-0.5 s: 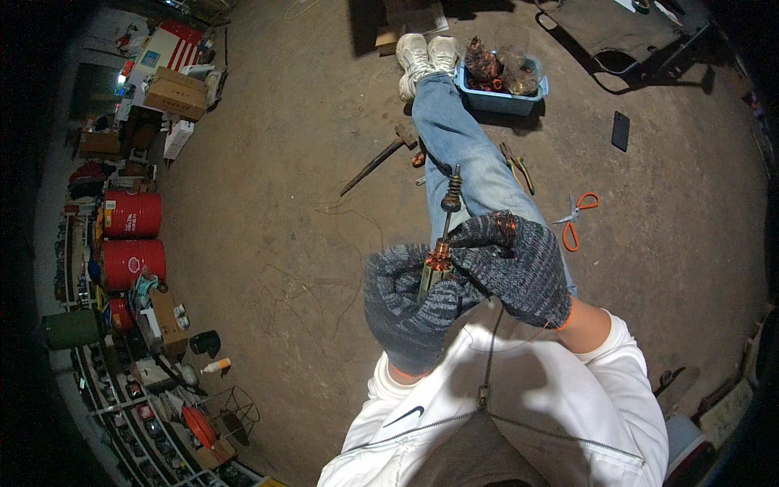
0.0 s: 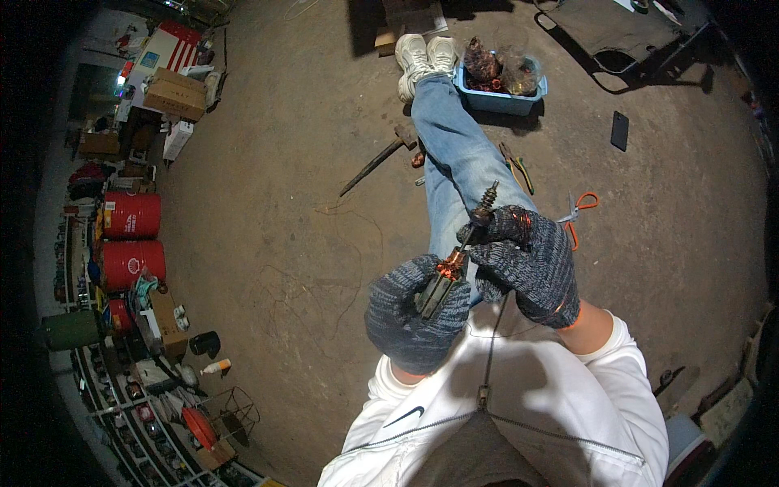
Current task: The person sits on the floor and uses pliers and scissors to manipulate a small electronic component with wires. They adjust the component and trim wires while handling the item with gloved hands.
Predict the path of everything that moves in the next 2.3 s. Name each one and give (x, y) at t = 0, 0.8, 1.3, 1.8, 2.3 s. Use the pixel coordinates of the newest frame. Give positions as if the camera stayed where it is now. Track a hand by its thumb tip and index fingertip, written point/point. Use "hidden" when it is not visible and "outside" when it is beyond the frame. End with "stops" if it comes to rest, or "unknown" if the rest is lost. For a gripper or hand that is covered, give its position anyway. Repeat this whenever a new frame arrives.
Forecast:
motor armature with copper windings and worm shaft: (453, 263) (475, 274) stops
left hand: (468, 280)/(430, 269) (480, 295)/(455, 268) (460, 303)/(436, 268) (466, 301)/(441, 273) (460, 294)/(437, 271)
right hand: (474, 255)/(466, 238) (482, 258)/(489, 244) (487, 270)/(491, 251) (472, 305)/(488, 253) (465, 303)/(476, 243)

